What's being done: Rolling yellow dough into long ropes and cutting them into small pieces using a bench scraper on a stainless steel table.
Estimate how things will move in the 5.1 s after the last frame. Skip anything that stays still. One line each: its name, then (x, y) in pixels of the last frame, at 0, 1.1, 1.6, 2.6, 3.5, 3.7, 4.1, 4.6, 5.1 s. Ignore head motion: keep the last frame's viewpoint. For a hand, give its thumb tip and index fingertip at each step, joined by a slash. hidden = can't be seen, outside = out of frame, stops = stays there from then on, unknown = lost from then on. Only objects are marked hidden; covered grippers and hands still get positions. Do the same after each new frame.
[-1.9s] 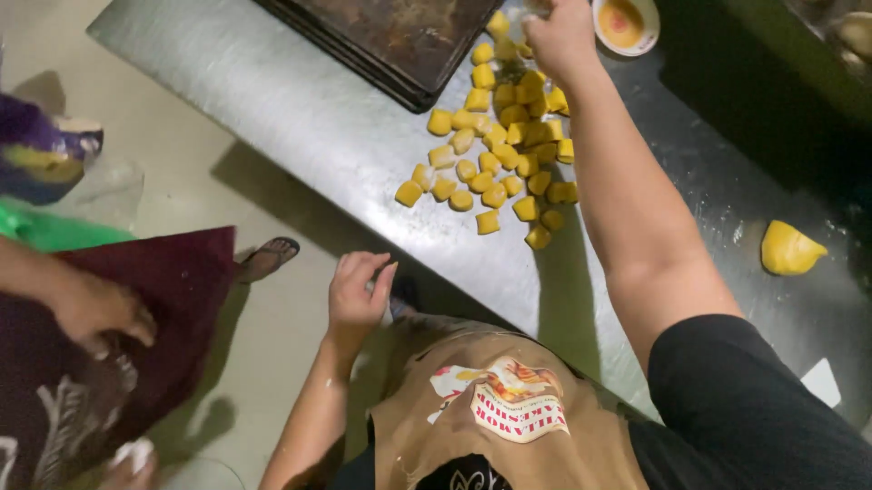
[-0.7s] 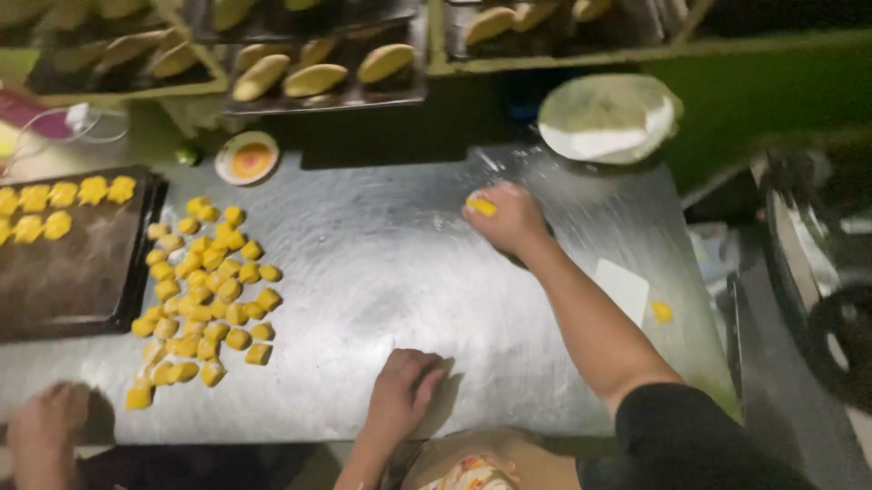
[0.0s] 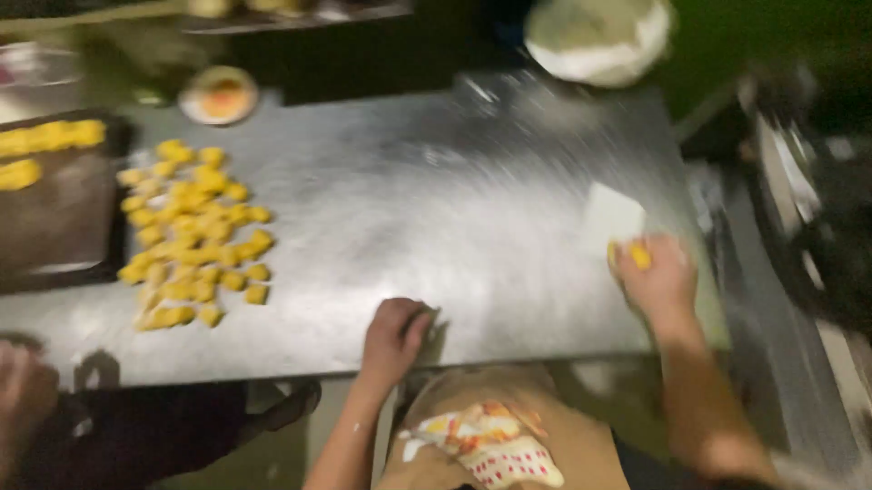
large piece of yellow dough: (635, 255) (436, 334) (467, 296) (452, 241) (455, 302) (460, 343) (481, 292) (509, 277) (498, 324)
left hand: (429, 311)/(425, 302) (395, 383)/(395, 370) (469, 385)/(443, 338) (445, 202)/(409, 178) (435, 297)/(408, 259) (448, 382)/(419, 333) (456, 280)/(423, 240) (500, 248)/(458, 223) (449, 346)/(414, 328)
right hand: (610, 245)/(627, 247) (432, 345)/(436, 309) (447, 312)/(449, 273) (452, 197)/(465, 169) (443, 286)/(461, 251) (473, 365)/(481, 326) (493, 262)/(518, 226) (517, 238)/(526, 204) (597, 332)/(624, 295)

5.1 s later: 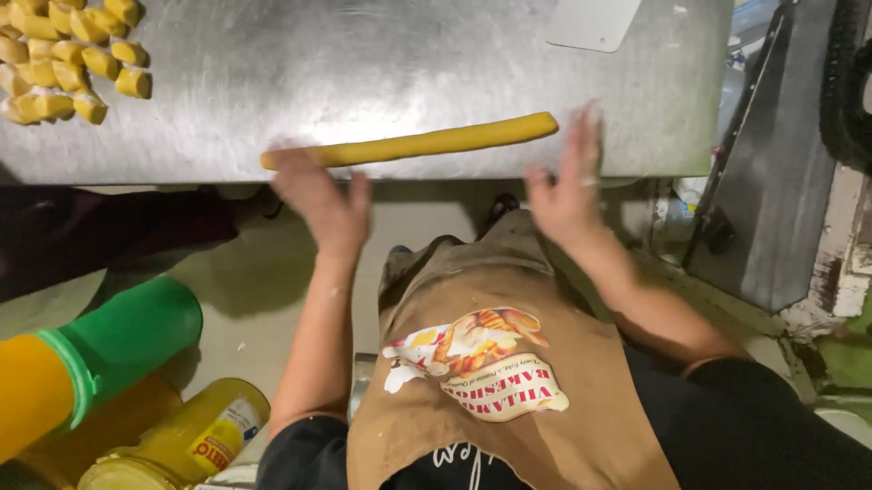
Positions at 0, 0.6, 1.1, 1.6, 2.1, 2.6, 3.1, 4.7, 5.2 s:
large piece of yellow dough: (411, 144) (383, 149) (367, 79) (384, 122) (380, 121) (324, 122) (337, 126) (417, 116) (433, 101)
white plastic bench scraper: (593, 23) (593, 23) (593, 23) outside outside (308, 156) (293, 120) (388, 77) (424, 74)
left hand: (363, 169)/(309, 142) (276, 171)/(248, 144) (340, 45)/outside (451, 171)/(414, 101) (329, 149)/(303, 131) (259, 164)/(259, 131) (279, 164)/(269, 139) (347, 142)/(340, 112) (356, 139)/(351, 118)
right hand: (528, 163)/(564, 114) (519, 145)/(551, 106) unknown

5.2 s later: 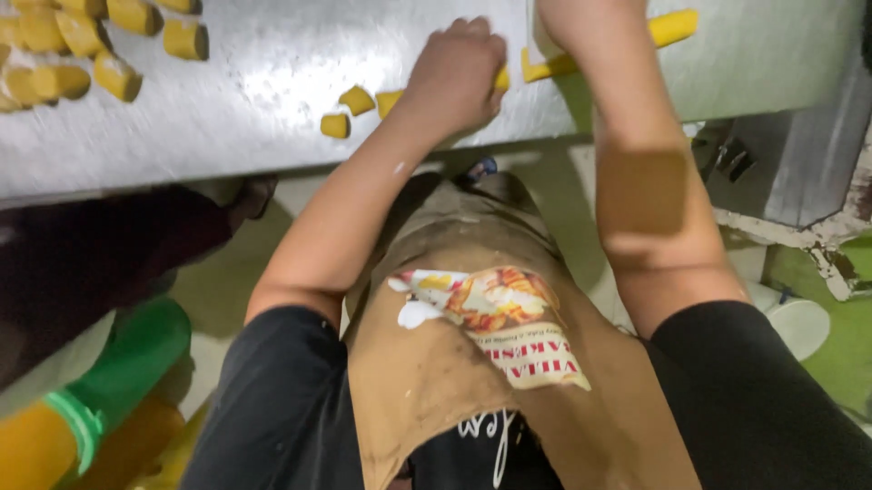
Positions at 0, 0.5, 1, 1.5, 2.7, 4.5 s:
large piece of yellow dough: (609, 45) (588, 54) (622, 43) (655, 33) hidden hidden
white plastic bench scraper: (547, 17) (584, 13) (635, 3) outside hidden outside
left hand: (492, 99)/(487, 73) (549, 109)/(541, 59) (583, 64)/(577, 46) (620, 85)/(614, 24) (593, 6)/outside outside

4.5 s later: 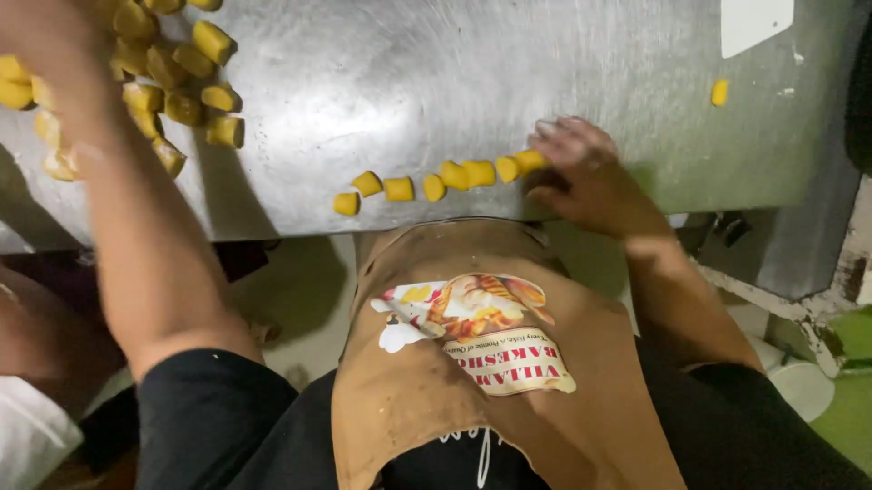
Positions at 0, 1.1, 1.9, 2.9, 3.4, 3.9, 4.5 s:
white plastic bench scraper: (755, 23) (755, 23) outside (591, 39) (603, 41) stops
handful of cut dough pieces: (480, 173) (186, 74) hidden hidden hidden hidden hidden
cut yellow dough piece: hidden (422, 74) (558, 54) (506, 111) hidden hidden hidden
cut yellow dough piece: (433, 188) (433, 188) (433, 188) (433, 188) (420, 158) (308, 210) hidden
small bunch of cut dough pieces: (371, 189) (371, 189) (371, 189) (371, 189) (391, 194) (10, 104) hidden
left hand: (345, 57)/(331, 25) (164, 60)/(128, 44) (550, 79)/(547, 54) (513, 128)/(505, 102) (395, 203)/(382, 176) (39, 113)/(17, 102) (118, 95)/(91, 56)
right hand: (530, 197)/(532, 140) (396, 73)/(399, 28) (722, 7)/outside (601, 23)/outside (423, 166)/(418, 150) (326, 210)/(330, 194) (206, 52)/(171, 29)

